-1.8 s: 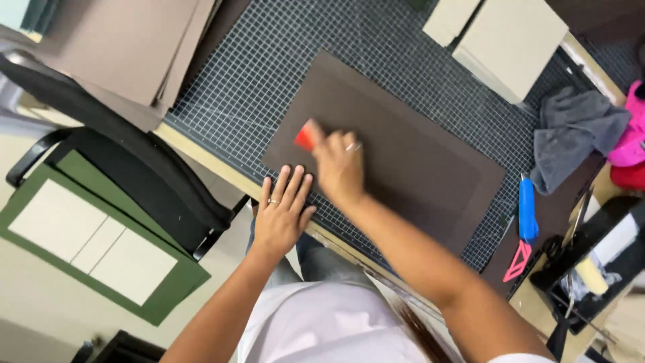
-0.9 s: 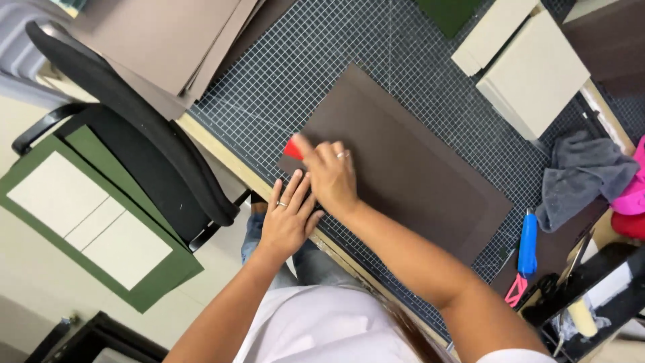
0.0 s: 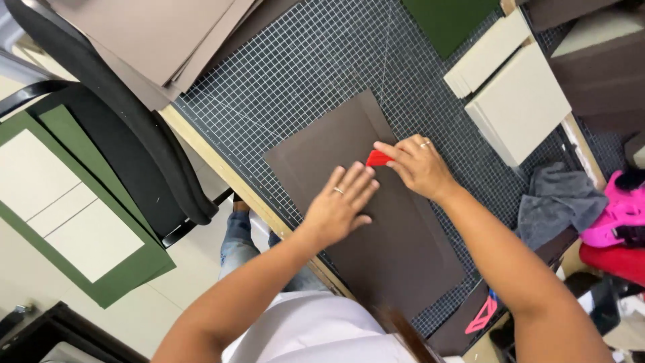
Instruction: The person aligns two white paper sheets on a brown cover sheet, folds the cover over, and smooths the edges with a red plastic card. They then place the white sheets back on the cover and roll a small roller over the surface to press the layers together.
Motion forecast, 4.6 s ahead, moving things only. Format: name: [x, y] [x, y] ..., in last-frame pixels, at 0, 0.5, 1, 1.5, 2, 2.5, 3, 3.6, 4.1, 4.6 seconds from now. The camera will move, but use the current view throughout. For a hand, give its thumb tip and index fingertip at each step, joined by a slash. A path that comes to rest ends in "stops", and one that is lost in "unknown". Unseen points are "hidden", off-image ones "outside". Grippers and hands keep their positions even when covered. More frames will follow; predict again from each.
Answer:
red plastic card: [380, 158] [349, 106] [304, 135] [280, 129] [353, 111] [356, 113] [320, 143] [324, 139] [340, 134] [372, 108]
brown cover sheet: [367, 212] [364, 214] [362, 212] [361, 215] [354, 221] [354, 223] [354, 217] [365, 218] [368, 220] [371, 217]
left hand: [369, 221]/[373, 182] [367, 208]/[371, 170] [367, 207]/[369, 168] [363, 210]/[362, 176] [304, 227]/[303, 193] [293, 226]/[292, 195] [283, 226]/[289, 198] [276, 228]/[288, 203] [273, 226]/[288, 203] [272, 225]/[287, 202]
right hand: [387, 162]/[378, 143] [357, 105]/[343, 94] [312, 132]/[297, 126] [295, 137]/[290, 122] [353, 130]/[357, 104] [349, 128]/[360, 103] [325, 152]/[335, 128] [319, 157]/[326, 131] [334, 151]/[346, 128] [367, 127]/[379, 101]

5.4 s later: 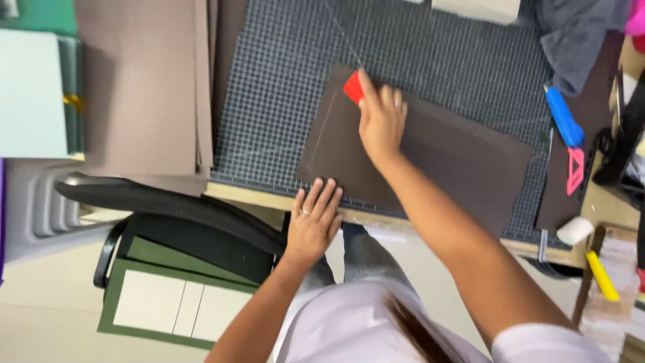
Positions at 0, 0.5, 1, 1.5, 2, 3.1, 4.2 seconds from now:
red plastic card: [356, 88] [352, 79] [338, 97] [319, 162] [480, 181] [453, 106] [411, 126]
brown cover sheet: [415, 159] [413, 150] [412, 150] [414, 148] [421, 146] [432, 129] [430, 129]
left hand: [341, 208]/[341, 183] [341, 209]/[340, 184] [342, 208]/[340, 183] [343, 208]/[340, 184] [400, 189]/[405, 151] [348, 161]/[342, 129] [343, 165]/[336, 131]
right hand: [359, 95]/[357, 68] [359, 97]/[357, 69] [344, 112]/[342, 86] [333, 165]/[325, 144] [475, 184]/[499, 169] [436, 113]/[464, 102] [404, 139]/[428, 120]

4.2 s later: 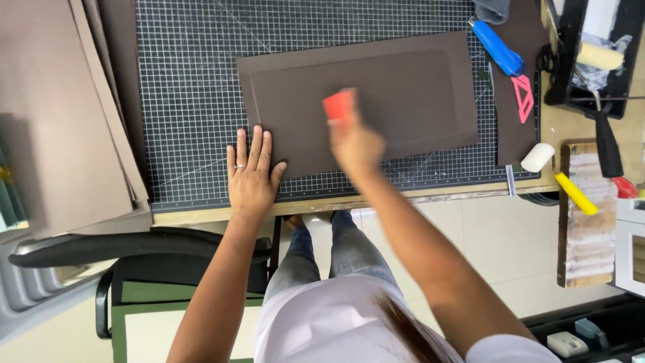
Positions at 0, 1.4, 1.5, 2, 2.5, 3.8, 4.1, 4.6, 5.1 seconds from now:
red plastic card: [340, 107] [440, 81] [402, 81] [325, 136] [284, 148] [267, 82] [264, 159] [266, 162] [278, 161]
brown cover sheet: [359, 105] [362, 102] [363, 106] [358, 121] [349, 133] [346, 113] [343, 110] [344, 107] [340, 105]
left hand: [284, 164]/[267, 133] [305, 175]/[282, 145] [310, 187]/[287, 155] [286, 233]/[275, 227] [283, 214]/[281, 220] [325, 195]/[302, 167] [321, 202]/[298, 176] [314, 203]/[297, 178] [311, 203]/[295, 180]
right hand: [336, 122]/[354, 97] [436, 83]/[450, 76] [398, 83]/[412, 71] [325, 146]/[326, 120] [294, 168]/[274, 145] [278, 94]/[260, 71] [274, 157]/[254, 145] [277, 158]/[256, 150] [285, 155]/[266, 162]

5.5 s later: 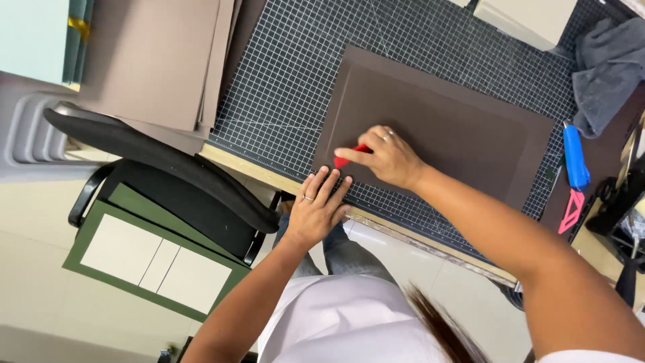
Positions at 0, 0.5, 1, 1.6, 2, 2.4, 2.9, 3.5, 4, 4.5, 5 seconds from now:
red plastic card: [349, 156] [345, 83] [355, 58] [353, 115] [436, 165] [408, 198] [410, 135] [441, 211] [437, 198] [438, 140] [435, 197]
brown cover sheet: [432, 136] [432, 139] [432, 139] [423, 167] [418, 174] [423, 176] [423, 174] [420, 175] [440, 178] [438, 175] [435, 176]
left hand: [351, 207]/[351, 181] [349, 207]/[350, 182] [348, 206]/[348, 182] [299, 223]/[288, 211] [353, 203]/[344, 205] [372, 200]/[359, 196] [369, 201]/[357, 193] [372, 197]/[362, 194] [379, 197]/[374, 192] [385, 197]/[380, 193] [373, 195]/[366, 190]
right hand: [358, 154]/[336, 152] [351, 93]/[345, 74] [366, 72]/[359, 51] [364, 116]/[363, 89] [427, 169]/[444, 160] [402, 208]/[411, 217] [402, 150]/[412, 155] [433, 217]/[439, 226] [434, 210]/[438, 217] [435, 155]/[439, 159] [433, 208]/[438, 212]

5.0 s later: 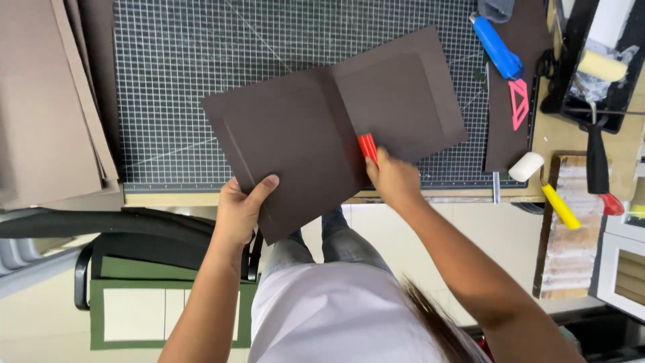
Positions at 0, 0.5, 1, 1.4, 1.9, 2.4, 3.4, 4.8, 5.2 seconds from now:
red plastic card: [368, 148] [403, 126] [349, 132] [345, 100] [348, 54] [339, 66] [336, 69] [297, 39] outside
brown cover sheet: [341, 131] [328, 119] [326, 115] [327, 115] [330, 117] [331, 118] [309, 35] [302, 33] [302, 26]
left hand: [278, 176]/[275, 174] [256, 145]/[225, 113] [342, 206]/[339, 176] [341, 205]/[338, 177] [343, 206]/[339, 178] [358, 208]/[353, 183] [347, 142]/[331, 107] [319, 123]/[310, 95] [329, 135]/[320, 99]
right hand: [368, 161]/[379, 161] [403, 135]/[407, 113] [358, 133]/[348, 115] [355, 105]/[347, 83] [357, 68]/[351, 43] [351, 76]/[343, 52] [343, 78]/[335, 53] [296, 48]/[302, 16] [316, 3]/outside

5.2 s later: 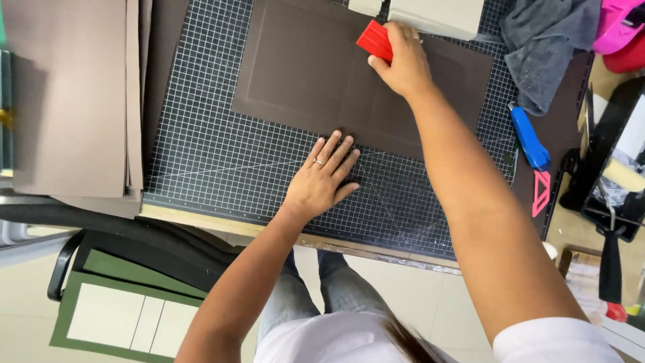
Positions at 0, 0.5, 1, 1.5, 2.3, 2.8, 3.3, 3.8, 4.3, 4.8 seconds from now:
red plastic card: [375, 41] [388, 124] [353, 115] [379, 182] [401, 89] [375, 102] [356, 102] [248, 102] [407, 154] [465, 190]
brown cover sheet: [360, 83] [358, 148] [358, 149] [356, 150] [358, 150] [359, 146] [353, 148] [354, 152] [350, 154] [355, 148]
left hand: [359, 186]/[358, 150] [363, 252]/[366, 222] [362, 249]/[368, 221] [383, 252]/[388, 223] [387, 249]/[390, 222] [360, 230]/[360, 200] [353, 231]/[352, 202] [298, 223]/[294, 203] [280, 226]/[273, 199] [281, 227]/[278, 200]
right hand: [372, 59]/[382, 30] [375, 146]/[386, 109] [359, 125]/[352, 106] [389, 187]/[379, 171] [408, 102]/[411, 76] [377, 118]/[398, 91] [357, 118]/[378, 92] [255, 118]/[266, 87] [393, 165]/[418, 158] [455, 197]/[483, 185]

